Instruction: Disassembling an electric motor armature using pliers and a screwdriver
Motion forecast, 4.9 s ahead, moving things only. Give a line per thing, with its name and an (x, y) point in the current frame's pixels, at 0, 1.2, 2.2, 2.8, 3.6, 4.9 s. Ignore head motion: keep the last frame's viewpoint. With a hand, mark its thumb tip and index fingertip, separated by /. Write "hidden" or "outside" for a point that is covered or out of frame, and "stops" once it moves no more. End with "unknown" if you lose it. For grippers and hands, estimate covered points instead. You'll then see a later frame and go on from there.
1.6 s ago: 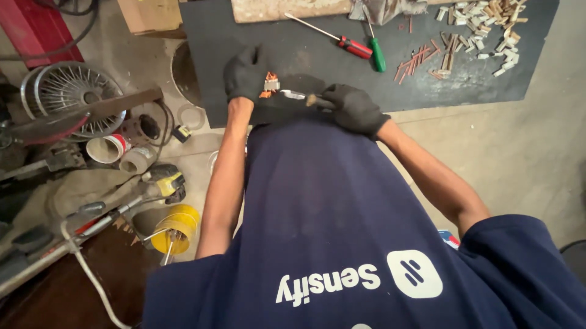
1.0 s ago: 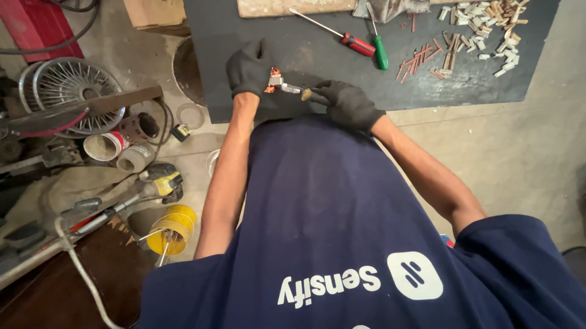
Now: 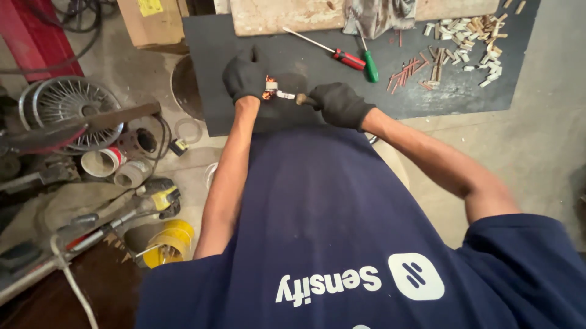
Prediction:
copper-wound motor stator: (269, 88) outside hidden outside stops
cutting pliers with dark handles: (299, 98) (326, 91) (326, 91) (318, 103) (386, 149) (378, 159)
motor armature with steel shaft: hidden outside outside (293, 75) (310, 147) (314, 153)
left hand: (255, 48)/(256, 66) outside outside (320, 88)/(302, 57) (337, 166)/(328, 131) (340, 174)/(320, 119)
right hand: (314, 104)/(316, 107) outside outside (311, 111)/(315, 86) (383, 160)/(382, 153) (381, 158)/(377, 160)

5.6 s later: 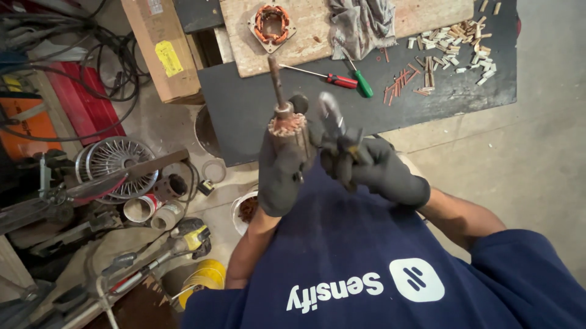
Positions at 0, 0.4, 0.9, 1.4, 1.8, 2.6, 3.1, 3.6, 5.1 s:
cutting pliers with dark handles: (342, 135) (337, 132) (349, 126) (351, 120) (346, 131) (334, 128) (346, 148) (320, 116) outside
motor armature with steel shaft: (289, 135) (284, 127) (294, 130) (304, 127) (296, 115) (284, 105) (195, 87) (214, 106) (244, 121)
left hand: (268, 120)/(297, 105) (298, 139)/(279, 103) (315, 142)/(276, 98) (324, 133)/(285, 93) (306, 117)/(275, 84) (306, 108)/(275, 76) (270, 67)/(241, 34) (249, 95)/(221, 62) (254, 102)/(241, 84)
right hand: (331, 171)/(341, 174) (361, 154)/(340, 144) (374, 143)/(361, 138) (353, 121)/(362, 134) (346, 129)/(350, 139) (346, 132)/(349, 137) (345, 158)/(350, 152) (332, 141)/(324, 127) (363, 58)/(374, 57)

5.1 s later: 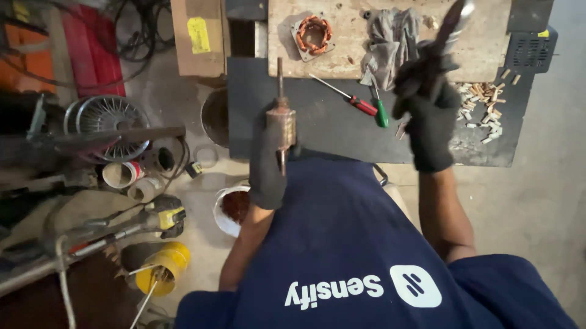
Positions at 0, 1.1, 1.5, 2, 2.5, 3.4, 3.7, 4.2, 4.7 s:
cutting pliers with dark handles: (441, 48) (373, 140) (377, 148) (360, 167) (364, 161) (358, 153) (357, 151) (338, 127) (337, 117)
motor armature with steel shaft: (281, 127) (323, 143) (323, 150) (315, 153) (292, 146) (315, 155) (315, 150) (284, 122) (289, 120)
left hand: (297, 113)/(287, 91) (337, 157)/(313, 108) (337, 163)/(314, 119) (322, 154)/(302, 115) (314, 154)/(296, 116) (333, 168)/(299, 125) (335, 167)/(299, 118) (301, 137)/(289, 115) (293, 127)/(289, 112)
right hand: (400, 95)/(411, 98) (383, 153)/(378, 140) (388, 159)/(395, 158) (353, 179)/(357, 180) (370, 175)/(369, 173) (365, 167)/(355, 158) (367, 167)/(352, 156) (346, 141)/(344, 126) (337, 123)/(340, 114)

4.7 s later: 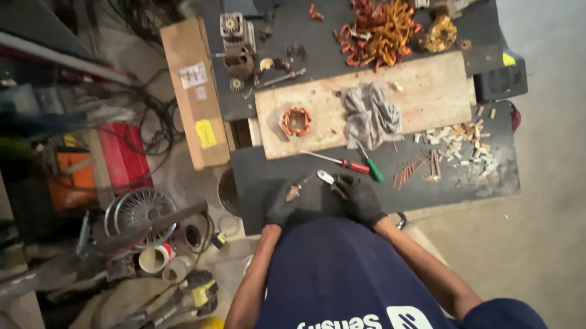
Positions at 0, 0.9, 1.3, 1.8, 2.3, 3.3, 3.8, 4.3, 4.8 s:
cutting pliers with dark handles: (334, 184) (333, 185) (336, 189) (341, 187) (338, 188) (340, 223) (340, 223) (340, 223) (336, 207)
motor armature with steel shaft: (293, 192) (279, 173) (280, 176) (282, 180) (284, 184) (282, 189) (280, 215) (295, 283) (283, 234)
left hand: (298, 198)/(291, 186) (281, 178)/(274, 161) (284, 182)/(277, 167) (278, 153)/(258, 139) (291, 196)/(282, 178) (283, 194)/(279, 180) (296, 216)/(290, 202) (284, 281)/(333, 268) (265, 233)/(313, 216)
right hand: (335, 191)/(336, 182) (328, 190)/(331, 179) (336, 194)/(334, 182) (365, 220)/(365, 211) (348, 205)/(344, 200) (294, 184)/(295, 183) (278, 222)/(278, 213) (304, 245)/(287, 215) (324, 207)/(326, 190)

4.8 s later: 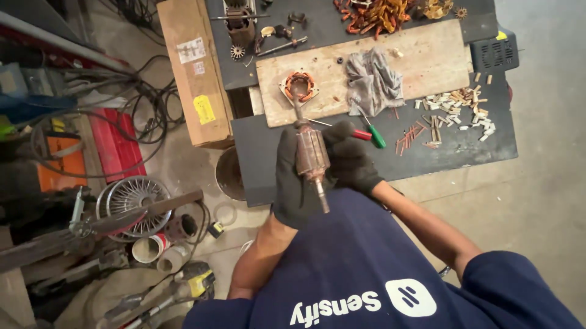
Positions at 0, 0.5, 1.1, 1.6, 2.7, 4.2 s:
cutting pliers with dark handles: (350, 154) (345, 144) (374, 177) (354, 191) (361, 195) (366, 202)
motor armature with steel shaft: (310, 153) (304, 153) (286, 177) (290, 192) (304, 201) (306, 199)
left hand: (294, 147)/(339, 137) (278, 143)/(323, 125) (262, 158)/(305, 152) (272, 187)/(304, 167) (287, 186)/(328, 180) (290, 181)/(334, 180)
right hand: (335, 163)/(337, 145) (340, 153)/(345, 157) (381, 187)/(383, 185) (383, 180)/(371, 182) (383, 175)/(395, 150) (390, 187)/(384, 186)

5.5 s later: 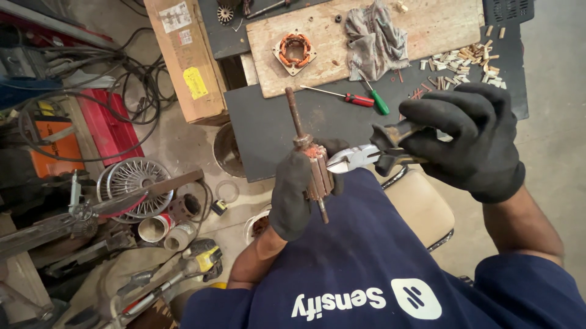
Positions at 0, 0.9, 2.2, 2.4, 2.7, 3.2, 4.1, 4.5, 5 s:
cutting pliers with dark handles: (379, 153) (379, 149) (391, 176) (394, 170) (350, 120) (322, 129) (318, 136) stops
motor armature with steel shaft: (315, 172) (317, 169) (303, 156) (272, 144) (281, 129) (290, 131) (277, 122) stops
left hand: (306, 149)/(337, 150) (306, 148)/(343, 147) (283, 134)/(308, 135) (248, 125)/(294, 125) (294, 128)/(287, 120) (297, 133)/(288, 132) (273, 124)/(271, 118) (266, 126)/(264, 124) (357, 112)/(355, 104)
right hand: (400, 127)/(401, 139) (402, 124)/(401, 128) (399, 157)/(406, 138) (411, 158)/(410, 142) (370, 136)/(365, 127) (327, 133)/(329, 127) (386, 134)/(388, 124) (400, 213)/(399, 213) (383, 234)/(381, 233)

